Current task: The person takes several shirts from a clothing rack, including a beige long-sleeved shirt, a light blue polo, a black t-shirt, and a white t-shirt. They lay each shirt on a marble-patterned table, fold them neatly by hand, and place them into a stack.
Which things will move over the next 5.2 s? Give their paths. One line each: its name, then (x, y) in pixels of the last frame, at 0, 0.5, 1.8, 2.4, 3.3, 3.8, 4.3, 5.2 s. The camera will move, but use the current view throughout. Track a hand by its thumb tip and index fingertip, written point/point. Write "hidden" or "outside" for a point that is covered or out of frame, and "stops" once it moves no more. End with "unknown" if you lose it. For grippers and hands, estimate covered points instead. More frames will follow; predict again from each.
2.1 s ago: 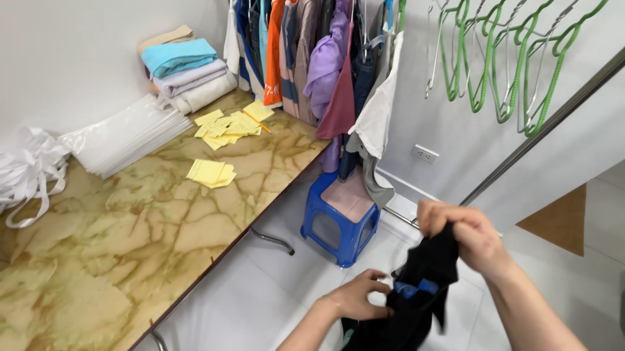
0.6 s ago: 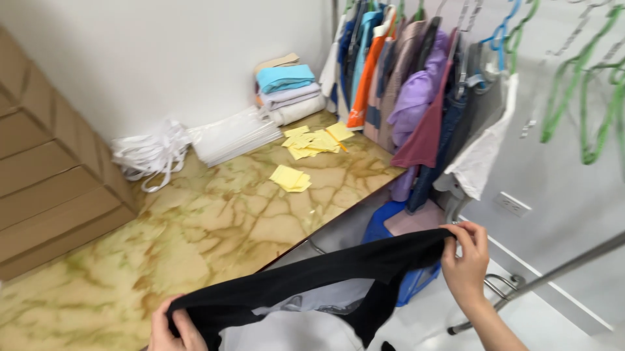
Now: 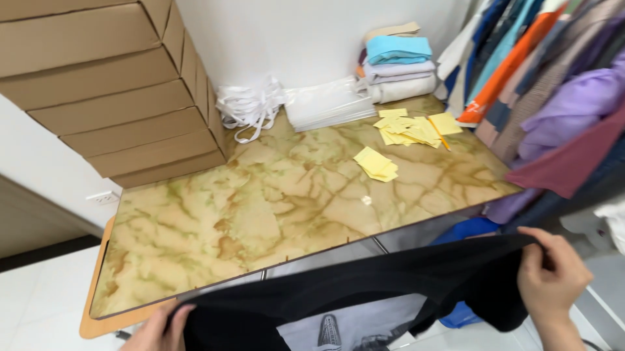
black printed t-shirt: (356, 312) (341, 161) (327, 192) (334, 212) (334, 202) (335, 209) (336, 202) (345, 200)
left hand: (187, 306)/(178, 299) (201, 123)/(191, 126) (238, 203)/(228, 205) (240, 252)/(237, 256) (238, 207)/(229, 226) (239, 211)/(231, 219) (233, 199)/(234, 207) (294, 180)/(294, 178)
right hand: (539, 244)/(521, 230) (479, 78)/(471, 75) (409, 145)/(415, 151) (398, 141)/(396, 138) (412, 149)/(416, 151) (423, 148)/(431, 149) (421, 162)/(441, 140) (428, 159)/(439, 165)

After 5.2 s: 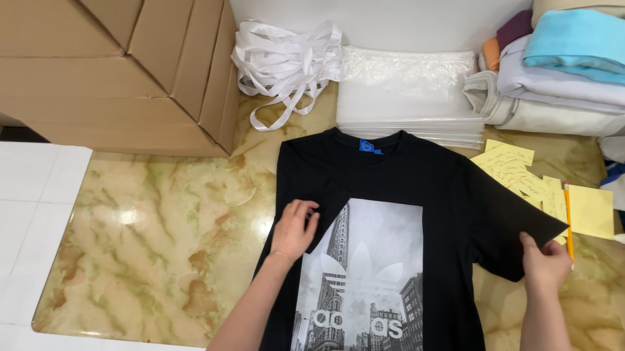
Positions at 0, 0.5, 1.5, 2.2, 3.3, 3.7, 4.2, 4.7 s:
black printed t-shirt: (376, 258) (369, 250) (362, 234) (363, 259) (358, 291) (359, 306) (355, 302) (345, 320)
left hand: (315, 215)/(317, 208) (316, 214)/(319, 212) (274, 152)/(268, 147) (284, 192)/(282, 184) (278, 232)/(279, 229) (268, 275)/(271, 269) (272, 265)/(272, 242) (262, 293)/(259, 284)
right hand: (525, 234)/(539, 257) (421, 216)/(428, 210) (468, 176)/(472, 170) (453, 205)/(452, 197) (457, 239)/(454, 223) (450, 286)/(457, 276) (442, 269)/(448, 253) (433, 308)/(445, 291)

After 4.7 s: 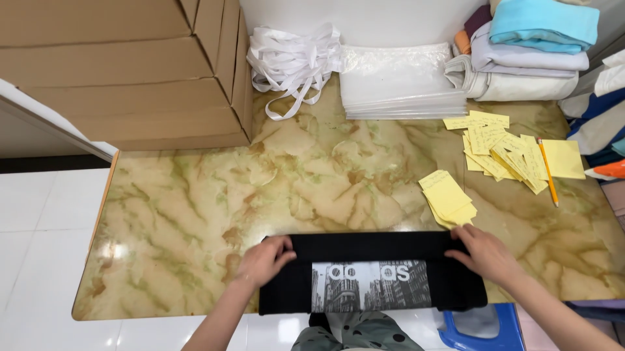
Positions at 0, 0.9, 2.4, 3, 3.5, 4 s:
black printed t-shirt: (371, 272) (362, 286) (350, 274) (354, 285) (343, 269) (350, 274)
left hand: (294, 254)/(289, 249) (277, 280)/(268, 273) (266, 250)/(256, 245) (277, 291)/(263, 262) (274, 315)/(260, 302) (262, 296)/(249, 293)
right hand: (447, 254)/(454, 238) (444, 273)/(453, 261) (426, 237)/(428, 224) (426, 274)/(427, 249) (436, 278)/(433, 260) (346, 284)/(348, 270)

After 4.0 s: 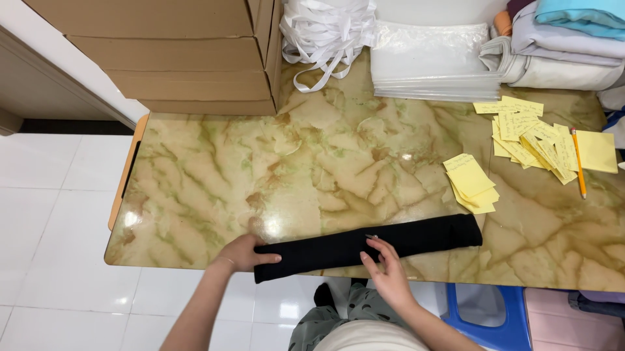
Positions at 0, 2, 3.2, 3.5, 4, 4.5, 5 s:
black printed t-shirt: (367, 247) (455, 159) outside stops
left hand: (281, 259)/(268, 256) (425, 150)/(400, 142) (574, 25)/(533, 8) (517, 116)/(501, 109) (509, 210)/(507, 204) outside outside
right hand: (364, 255)/(365, 243) (512, 161)/(509, 159) outside outside/(623, 137) outside outside outside

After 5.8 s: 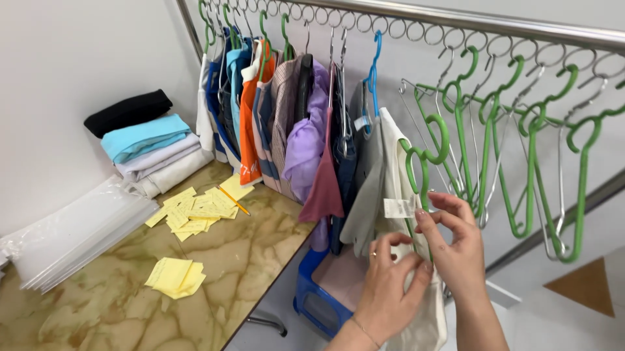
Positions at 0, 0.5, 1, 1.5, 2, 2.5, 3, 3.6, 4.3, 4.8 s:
white t-shirt: (408, 234) (381, 315) (357, 291) (361, 234) (357, 255) (357, 291) outside outside outside outside
green plastic hanger: (422, 190) (416, 287) (476, 264) (416, 112) (415, 122) (402, 125) (402, 125) (402, 125) (402, 125) hidden
left hand: (427, 266)/(424, 266) outside (345, 264)/(341, 275) (355, 211)/(346, 217) (348, 228)/(344, 238) (358, 272)/(357, 284) outside/(376, 324) outside outside outside
right hand: (420, 213)/(418, 232) (405, 256)/(418, 279) (467, 234)/(489, 269) (415, 102)/(417, 125) (417, 109)/(416, 130) (352, 307)/(371, 295) outside (564, 345)/(555, 341) (368, 318)/(349, 315) outside/(263, 346)

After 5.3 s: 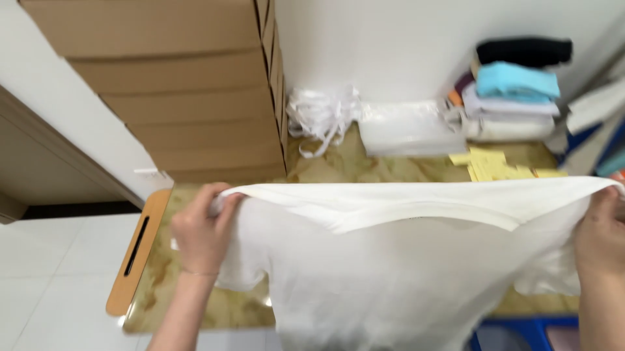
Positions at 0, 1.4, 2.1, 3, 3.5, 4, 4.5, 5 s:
white t-shirt: (400, 263) (386, 212) (396, 224) (382, 230) (383, 227) (388, 252) (389, 264) (387, 275)
left hand: (238, 192)/(232, 195) (277, 205)/(268, 208) (344, 214)/(334, 214) (309, 191)/(300, 193) (298, 200)/(297, 195) (317, 215)/(314, 207) (318, 252)/(310, 246) (310, 247)/(310, 236)

